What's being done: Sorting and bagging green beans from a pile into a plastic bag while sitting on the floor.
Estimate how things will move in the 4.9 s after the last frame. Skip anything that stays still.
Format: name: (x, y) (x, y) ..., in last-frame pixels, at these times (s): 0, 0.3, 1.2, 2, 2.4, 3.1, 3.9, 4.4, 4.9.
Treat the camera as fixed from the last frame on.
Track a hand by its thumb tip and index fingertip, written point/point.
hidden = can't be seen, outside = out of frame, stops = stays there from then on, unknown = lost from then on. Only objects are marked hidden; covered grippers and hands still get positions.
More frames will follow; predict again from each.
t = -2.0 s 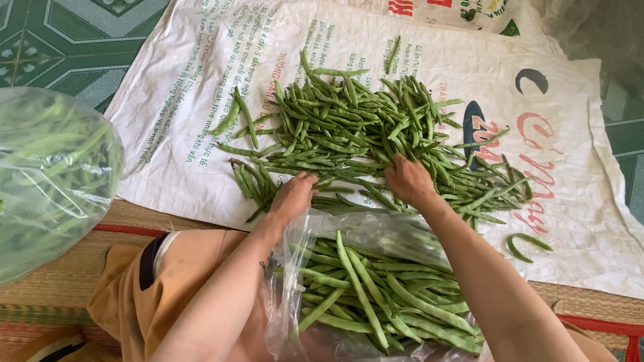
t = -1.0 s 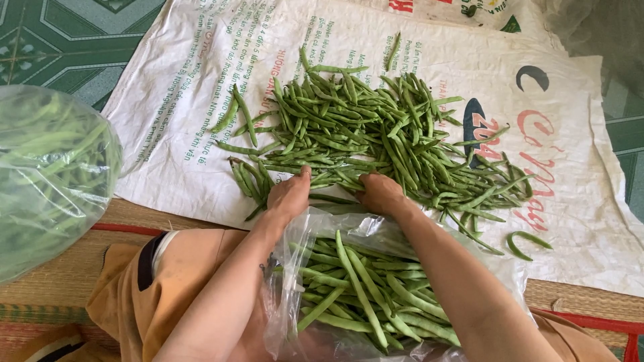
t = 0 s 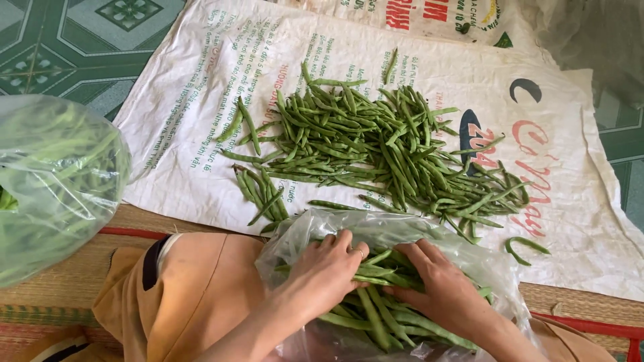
handful of green beans: hidden hidden (392, 167) (380, 167) (378, 187) (401, 176) (389, 194) (382, 193) (373, 199)
handful of green beans: hidden hidden hidden hidden (351, 193) (361, 189) (352, 181) (358, 188) (338, 180)
left hand: (356, 285)/(355, 255) (349, 308)/(349, 255) (365, 203)/(362, 207) (353, 212)/(357, 206) (353, 210)/(355, 201) (356, 194)/(367, 188) (342, 189)/(346, 181) (354, 184)/(354, 182) (319, 183)/(326, 168)
right hand: (392, 293)/(396, 252) (404, 307)/(397, 261) (386, 179)/(398, 173) (375, 175)/(395, 157) (376, 198)/(378, 185) (394, 195)/(402, 191) (397, 204)/(392, 192) (395, 199)/(381, 186) (388, 205)/(375, 192)

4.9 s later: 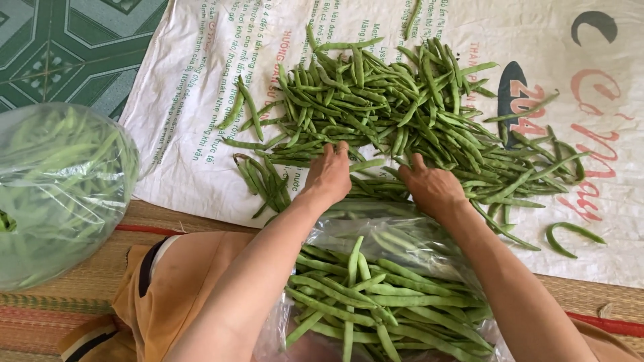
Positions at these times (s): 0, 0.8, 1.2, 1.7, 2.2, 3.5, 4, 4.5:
clear plastic bag of green beans: (384, 284) (384, 284) (384, 284) (384, 284) (384, 284) (434, 351) (432, 304) (436, 259)
handful of green beans: (404, 181) (500, 190) (501, 211) (547, 193) (424, 299) hidden hidden hidden
handful of green beans: (357, 166) (374, 172) (424, 187) (438, 185) (438, 224) hidden hidden hidden
left hand: (335, 171)/(343, 152) (355, 176)/(365, 166) (401, 181)/(418, 179) (431, 169)/(429, 180) (435, 244)/(434, 230) (311, 289)/(326, 221) outside/(272, 275) (165, 252)/(232, 169)
right hand: (423, 188)/(407, 173) (515, 195)/(512, 186) (501, 223)/(502, 213) (537, 210)/(546, 205) (424, 326)/(426, 287) (362, 261)/(365, 231) (451, 327)/(466, 229) outside

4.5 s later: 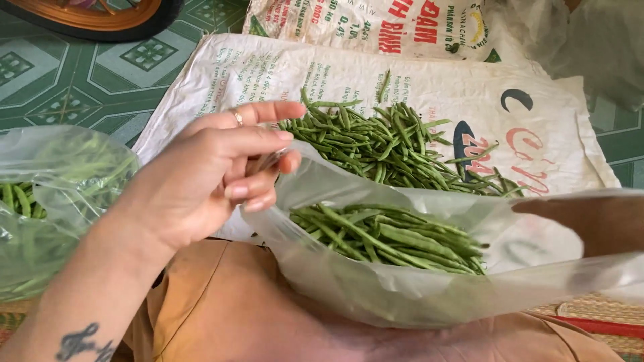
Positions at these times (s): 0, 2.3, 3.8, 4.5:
clear plastic bag of green beans: (402, 251) (373, 294) stops
heap of green beans: (408, 146) (388, 171) hidden hidden
right hand: (592, 289)/(546, 219) (400, 190)/(379, 157) (380, 191)/(388, 192) (380, 183)/(387, 187)

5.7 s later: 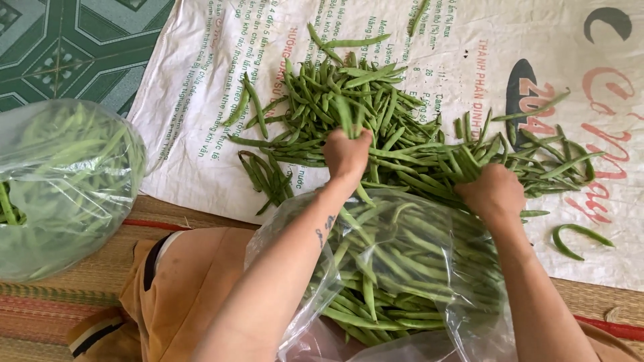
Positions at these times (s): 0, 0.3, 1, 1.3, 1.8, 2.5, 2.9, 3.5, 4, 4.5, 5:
clear plastic bag of green beans: (392, 277) (392, 277) (392, 277) (392, 277) (392, 277) (392, 277) (400, 275) (412, 299) (396, 299) (391, 300) (391, 300)
handful of green beans: (349, 123) (393, 140) (344, 121) (361, 133) (358, 124) (392, 340) (332, 233) hidden hidden hidden hidden
handful of green beans: (467, 167) (520, 150) (481, 160) (535, 150) (469, 163) (550, 158) (358, 328) hidden hidden hidden hidden
handful of green beans: hidden hidden hidden hidden hidden hidden hidden hidden hidden (372, 160) (359, 137)
handful of green beans: hidden hidden hidden hidden hidden hidden hidden hidden hidden (456, 200) (398, 191)
left hand: (370, 132)/(366, 140) (391, 159)/(396, 156) (360, 128)/(356, 132) (368, 155)/(357, 147) (370, 123)/(371, 128) (359, 357)/(353, 353) (295, 245)/(304, 211) (500, 294)/(488, 262) (450, 261)/(437, 251) (394, 184)/(388, 177) (366, 146)/(368, 143)
right hand: (461, 188)/(478, 192) (500, 170)/(499, 170) (474, 178)/(482, 178) (517, 158)/(523, 148) (435, 196)/(441, 180) (513, 176)/(497, 165) (382, 347)/(376, 316) outside/(476, 337) (456, 216)/(463, 205) (451, 220)/(461, 204) (402, 205)/(398, 189)

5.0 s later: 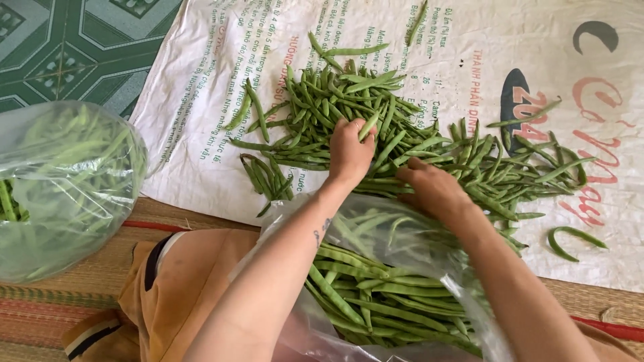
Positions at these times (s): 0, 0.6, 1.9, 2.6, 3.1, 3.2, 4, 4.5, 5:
handful of green beans: (366, 127) (385, 144) (405, 143) (382, 165) (403, 180) (406, 187) (448, 162) (453, 152) (412, 112)
handful of green beans: (402, 181) (455, 167) (474, 180) (442, 193) (455, 194) (472, 192) (512, 202) (491, 217) (574, 164)
left hand: (373, 135)/(374, 132) (379, 158)/(382, 139) (388, 153)/(399, 139) (377, 172)/(375, 161) (387, 191)/(391, 177) (389, 203)/(393, 192) (442, 176)/(449, 169) (444, 171)/(443, 162) (432, 99)/(435, 111)
right hand: (406, 195)/(402, 179) (457, 178)/(477, 184) (477, 200)/(489, 177) (438, 210)/(445, 194) (462, 213)/(462, 203) (474, 206)/(479, 203) (510, 219)/(519, 215) (489, 232)/(502, 228) (549, 176)/(550, 180)

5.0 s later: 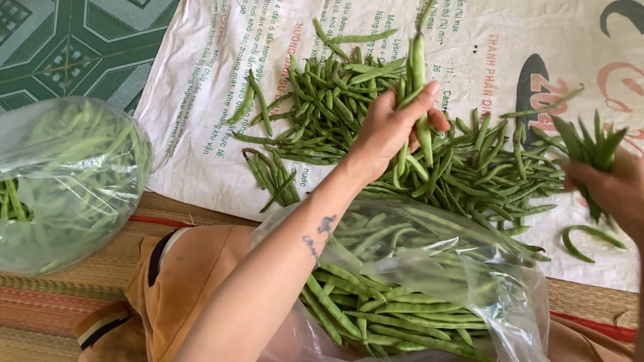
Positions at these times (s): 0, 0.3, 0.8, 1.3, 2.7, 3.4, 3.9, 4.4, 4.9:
clear plastic bag of green beans: (408, 282) (408, 282) (408, 282) (408, 282) (402, 302) (396, 294) (388, 297) (375, 298) (375, 298)
handful of green beans: (415, 106) (377, 131) (411, 305) (379, 264) hidden hidden hidden hidden hidden
handful of green beans: (592, 156) (507, 144) (519, 133) (559, 143) (430, 297) hidden hidden hidden hidden
handful of green beans: hidden hidden hidden hidden hidden (259, 95) (303, 86) (309, 87) (305, 103)
left hand: (436, 91)/(439, 104) (396, 118)/(403, 120) (399, 336)/(400, 302) (330, 274)/(360, 243) (249, 158)/(266, 157) (269, 115)/(266, 110) (319, 100)/(310, 104) (324, 100)/(312, 102) (314, 119)/(314, 127)
right hand: (563, 170)/(565, 174) (491, 150)/(515, 159) (500, 141)/(511, 142) (541, 127)/(539, 127) (394, 335)/(373, 266) (402, 320)/(388, 269) (394, 312)/(381, 268) (372, 251)/(345, 234) (368, 157)/(367, 159)

